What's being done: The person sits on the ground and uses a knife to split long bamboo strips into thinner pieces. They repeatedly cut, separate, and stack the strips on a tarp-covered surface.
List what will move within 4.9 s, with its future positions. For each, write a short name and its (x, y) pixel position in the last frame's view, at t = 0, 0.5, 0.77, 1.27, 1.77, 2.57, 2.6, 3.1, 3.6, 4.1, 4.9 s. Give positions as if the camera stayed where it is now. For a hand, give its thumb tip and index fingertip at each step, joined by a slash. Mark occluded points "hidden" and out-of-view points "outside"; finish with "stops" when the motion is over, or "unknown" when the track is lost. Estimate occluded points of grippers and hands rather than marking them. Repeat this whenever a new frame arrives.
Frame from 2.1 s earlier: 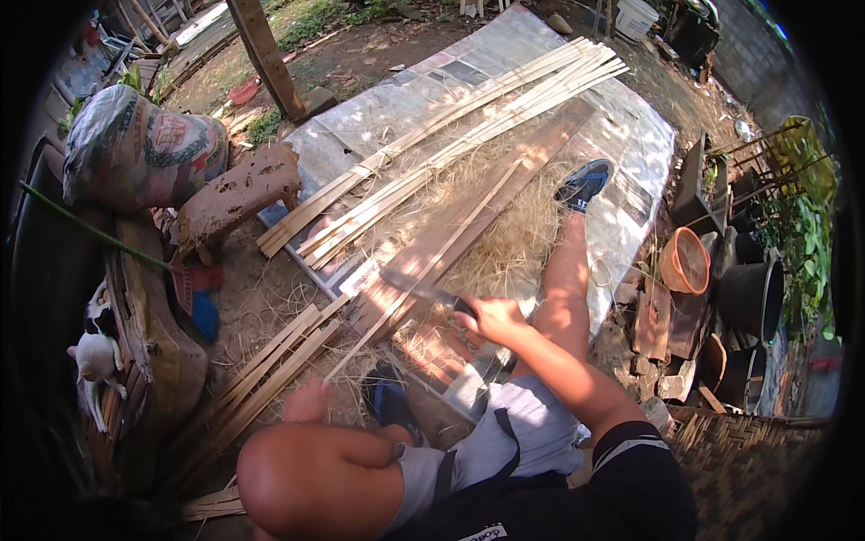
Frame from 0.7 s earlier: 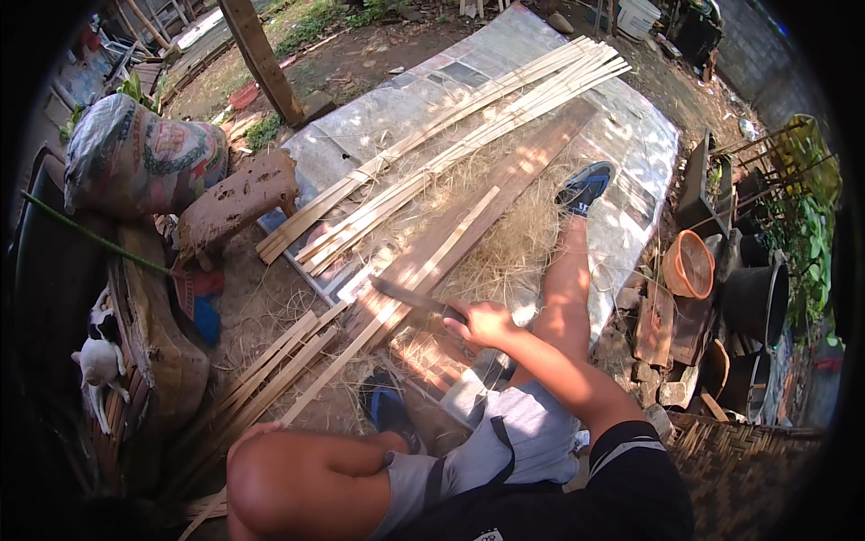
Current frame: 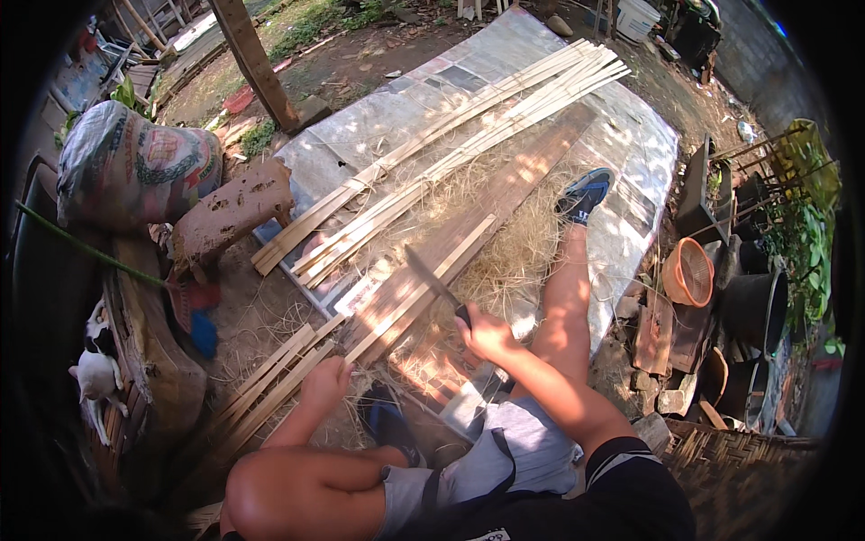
knife with black handle: (439, 287) (396, 321) (444, 281) (476, 260) (390, 339) (470, 267) (462, 276) (392, 342) (427, 296) (459, 276) (485, 265)
single long bamboo strip: (365, 345) (360, 349) (360, 352) (355, 353) (357, 357) (345, 365) (346, 364) (342, 363) (340, 367) (333, 371) (266, 378)
left hand: (348, 368)/(341, 370) (350, 361)/(349, 381) (345, 367)/(343, 390) (344, 369)/(345, 384) (352, 373)/(339, 384) (336, 382)/(330, 394) (340, 379)/(332, 388) (342, 367)/(331, 372) (337, 376)/(333, 388) (325, 372)/(320, 396) (268, 383)/(259, 394)
right hand: (460, 321)/(470, 304) (435, 343)/(443, 327) (457, 310)/(467, 302) (489, 290)/(500, 283) (430, 358)/(433, 337) (487, 296)/(498, 284) (480, 301)/(492, 291) (439, 349)/(449, 329) (453, 326)/(462, 314) (466, 312)/(474, 300) (495, 295)/(500, 290)

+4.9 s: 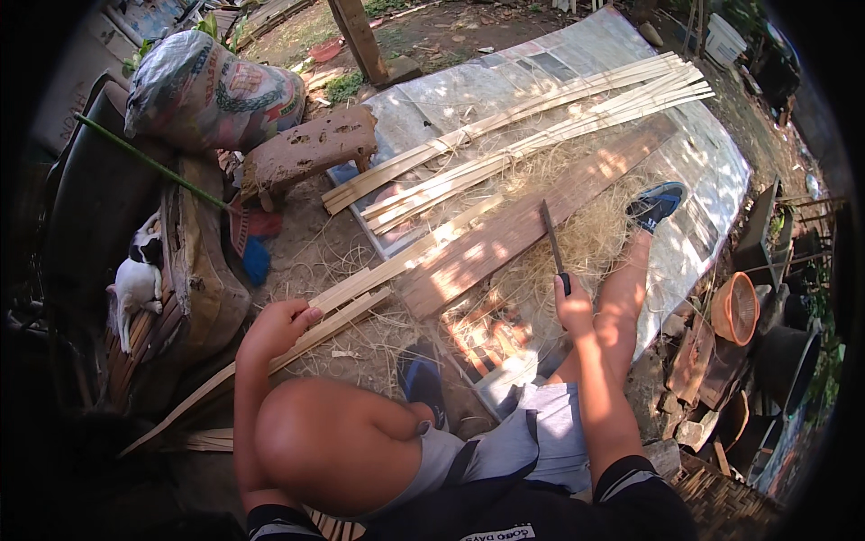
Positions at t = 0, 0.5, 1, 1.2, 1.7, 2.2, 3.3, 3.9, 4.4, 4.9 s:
knife with black handle: (556, 248) (557, 252) (559, 250) (557, 247) (551, 248) (582, 250) (559, 274) (562, 277) (552, 285) (552, 285)
single long bamboo strip: (318, 308) (288, 348) hidden hidden hidden hidden hidden hidden hidden hidden
bundle of bamboo strips: (286, 345) (286, 345) (286, 345) (285, 336) (279, 346) (339, 307) (297, 339) (279, 316) (441, 208) (549, 257)
left hand: (320, 313)/(306, 323) (273, 354)/(265, 365) (350, 339)/(327, 303) (349, 327)/(330, 293) (347, 327)/(325, 303) (335, 324)/(320, 310) (337, 332)/(320, 315) (323, 314)/(312, 301) (493, 198)/(473, 164) (326, 343)/(336, 295)
right hand: (559, 279)/(564, 275) (559, 280)/(563, 278) (561, 278)/(567, 276) (559, 279)/(565, 277) (553, 279)/(561, 281) (561, 275)/(569, 280) (542, 302)/(557, 300) (545, 303)/(564, 299) (425, 336)/(442, 286) (504, 239)/(514, 248)

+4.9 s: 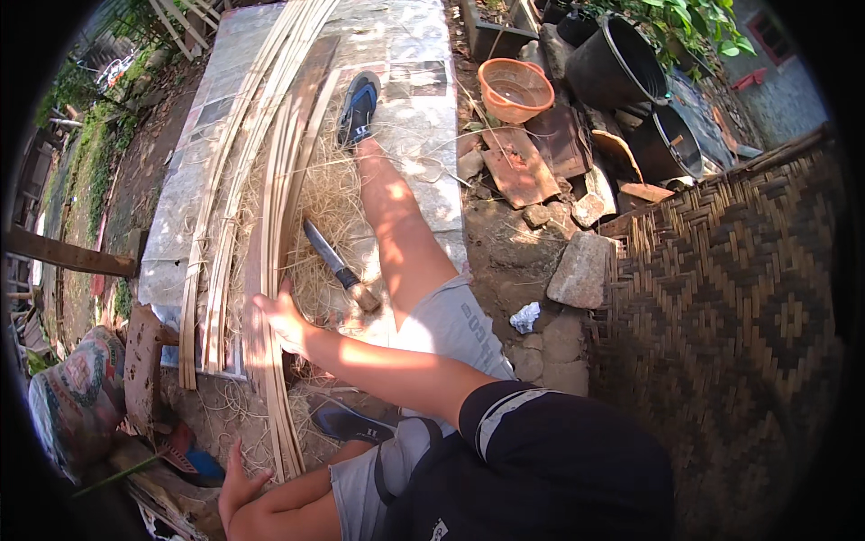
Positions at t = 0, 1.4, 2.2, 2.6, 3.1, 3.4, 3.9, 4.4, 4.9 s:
bundle of bamboo strips: (270, 277) (260, 323) (242, 291) (218, 302) (250, 270) (267, 282) (282, 271) (244, 262) (262, 259)
left hand: (263, 465)/(236, 432) (301, 446)/(262, 419) (281, 417)/(226, 392) (252, 405)/(218, 373) (266, 460)/(223, 443) (265, 460)/(225, 446) (272, 449)/(236, 433) (273, 438)/(245, 418) (264, 490)/(228, 477)
right hand: (252, 293)/(280, 278) (264, 283)/(242, 297) (248, 264)/(216, 287) (237, 296)/(217, 309) (237, 265)/(233, 275) (289, 234)/(279, 248) (315, 231)/(323, 235) (279, 282)/(286, 255) (246, 265)/(240, 259)

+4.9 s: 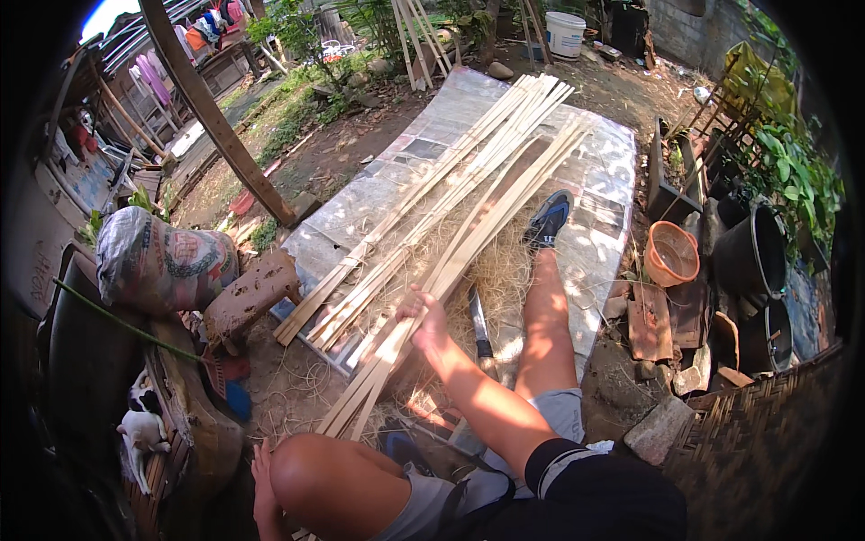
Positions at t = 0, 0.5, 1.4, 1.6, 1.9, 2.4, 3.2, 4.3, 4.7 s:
bundle of bamboo strips: (430, 300) (408, 328) (378, 280) (380, 293) (355, 297) (318, 248) (384, 215) (375, 338) (389, 306)
left hand: (298, 465)/(272, 436) (322, 489)/(297, 469) (320, 444)/(300, 426) (330, 429)/(304, 407) (323, 429)/(296, 411) (333, 384)/(325, 382) (339, 426)/(332, 421) (249, 449)/(232, 437) (306, 399)/(277, 336)
right hand: (406, 296)/(402, 289) (425, 281)/(417, 281) (484, 175)/(432, 168) (437, 181)/(424, 172) (418, 142)/(411, 131) (336, 61)/(331, 67) (383, 138)/(381, 132) (369, 348)/(360, 315) (354, 337)/(347, 334)

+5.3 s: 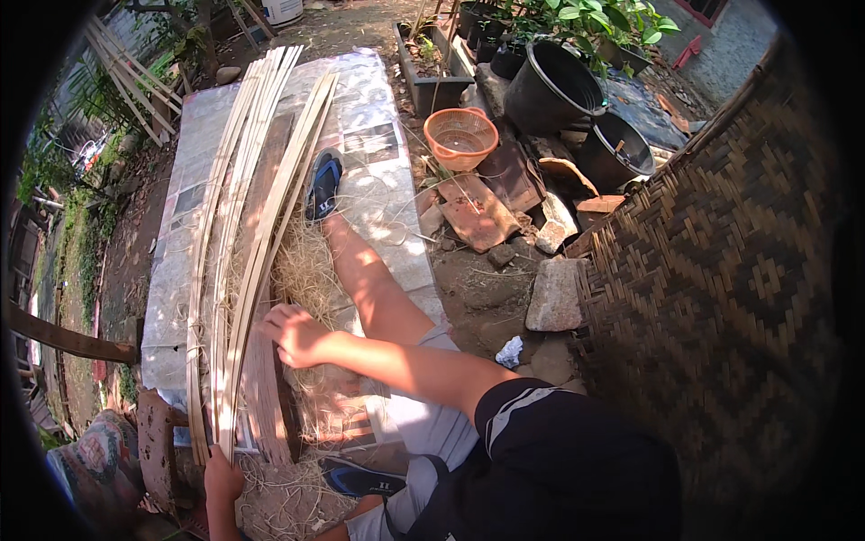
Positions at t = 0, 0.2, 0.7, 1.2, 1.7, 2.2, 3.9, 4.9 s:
bundle of bamboo strips: (251, 284) (259, 269) (263, 261) (257, 266) (249, 283) (244, 314) (259, 364) (253, 360)
thin bamboo tying sliver: hidden hidden hidden (536, 251) (511, 298) (415, 258) (279, 432) (289, 433)
left hand: (233, 466)/(220, 454) (236, 472)/(224, 458) (232, 469)/(223, 453) (230, 470)/(219, 454) (231, 470)/(220, 454) (234, 462)/(220, 451) (266, 432)/(269, 428) (265, 434)/(254, 425)
right hand: (288, 350)/(266, 323) (443, 208)/(449, 188) (601, 155)/(613, 150) (501, 317)/(507, 293) (511, 280)/(519, 281) (438, 280)/(428, 270) (271, 434)/(281, 441) (304, 437)/(308, 427)

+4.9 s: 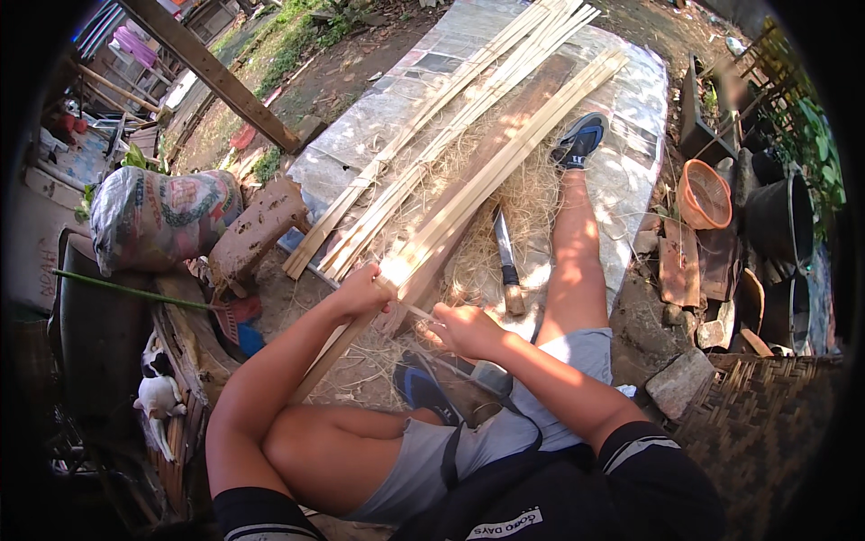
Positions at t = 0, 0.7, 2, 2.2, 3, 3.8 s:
bundle of bamboo strips: (439, 230) (443, 233) (440, 249) (440, 250) (460, 242) (459, 245)
thin bamboo tying sliver: (419, 312) (413, 309) (394, 301) (394, 301) (402, 306) (402, 306)
left hand: (395, 297)/(386, 281) (398, 301)/(391, 286) (391, 283)/(396, 292) (390, 285)/(399, 291) (399, 311)/(403, 299) (402, 309)/(408, 306)
right hand: (433, 327)/(444, 321) (430, 318)/(434, 321) (392, 324)/(398, 317) (391, 320)/(399, 319) (396, 324)/(398, 330) (402, 315)/(401, 326)

